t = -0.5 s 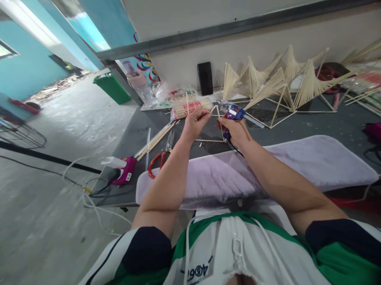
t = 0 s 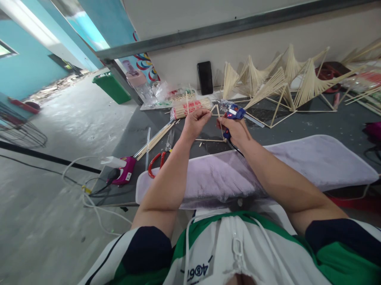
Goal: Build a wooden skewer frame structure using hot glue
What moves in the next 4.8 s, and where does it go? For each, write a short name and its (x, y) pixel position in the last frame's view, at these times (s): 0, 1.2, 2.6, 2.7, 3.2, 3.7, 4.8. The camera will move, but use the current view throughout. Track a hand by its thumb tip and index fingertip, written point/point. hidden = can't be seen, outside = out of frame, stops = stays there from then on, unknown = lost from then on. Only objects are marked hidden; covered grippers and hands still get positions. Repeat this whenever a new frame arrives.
left hand: (213, 115)/(211, 117) (213, 115)/(211, 117) (216, 115)/(216, 116) (215, 115)/(217, 112) (216, 112)/(218, 111) (218, 111)/(219, 114) (217, 111)/(218, 116)

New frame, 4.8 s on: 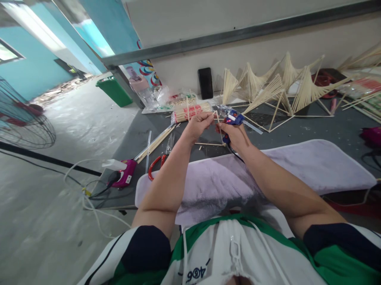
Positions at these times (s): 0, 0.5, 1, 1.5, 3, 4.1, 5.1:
blue hot glue gun: (231, 118) (231, 119) (231, 119) (231, 118) (231, 119) (231, 118) (246, 117)
right hand: (218, 123)/(222, 124) (218, 123)/(221, 125) (217, 124)/(221, 125) (217, 124)/(222, 125) (216, 124)/(221, 126) (217, 125)/(221, 126) (230, 124)/(234, 125)

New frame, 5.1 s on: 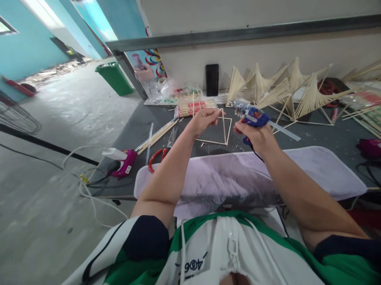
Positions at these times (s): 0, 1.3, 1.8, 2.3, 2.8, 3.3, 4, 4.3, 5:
blue hot glue gun: (252, 117) hidden (243, 121) (248, 117) (255, 111) (259, 118) (258, 138) (262, 142) (262, 142)
left hand: (223, 111)/(224, 118) (222, 111)/(220, 120) (223, 111)/(217, 122) (223, 111)/(221, 120) (224, 112)/(224, 119) (223, 111)/(222, 119) (223, 113)/(223, 118) (220, 112)/(222, 116) (220, 113)/(222, 115)

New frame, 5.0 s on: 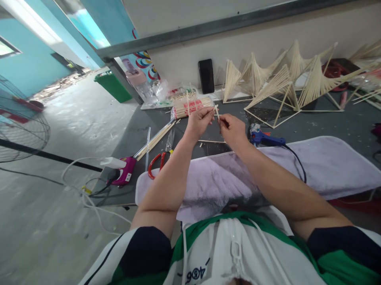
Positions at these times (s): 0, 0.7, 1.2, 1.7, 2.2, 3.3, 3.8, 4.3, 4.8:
left hand: (216, 111)/(219, 113) (215, 110)/(217, 113) (215, 111)/(218, 113) (214, 112)/(218, 113) (207, 125)/(211, 124) stops

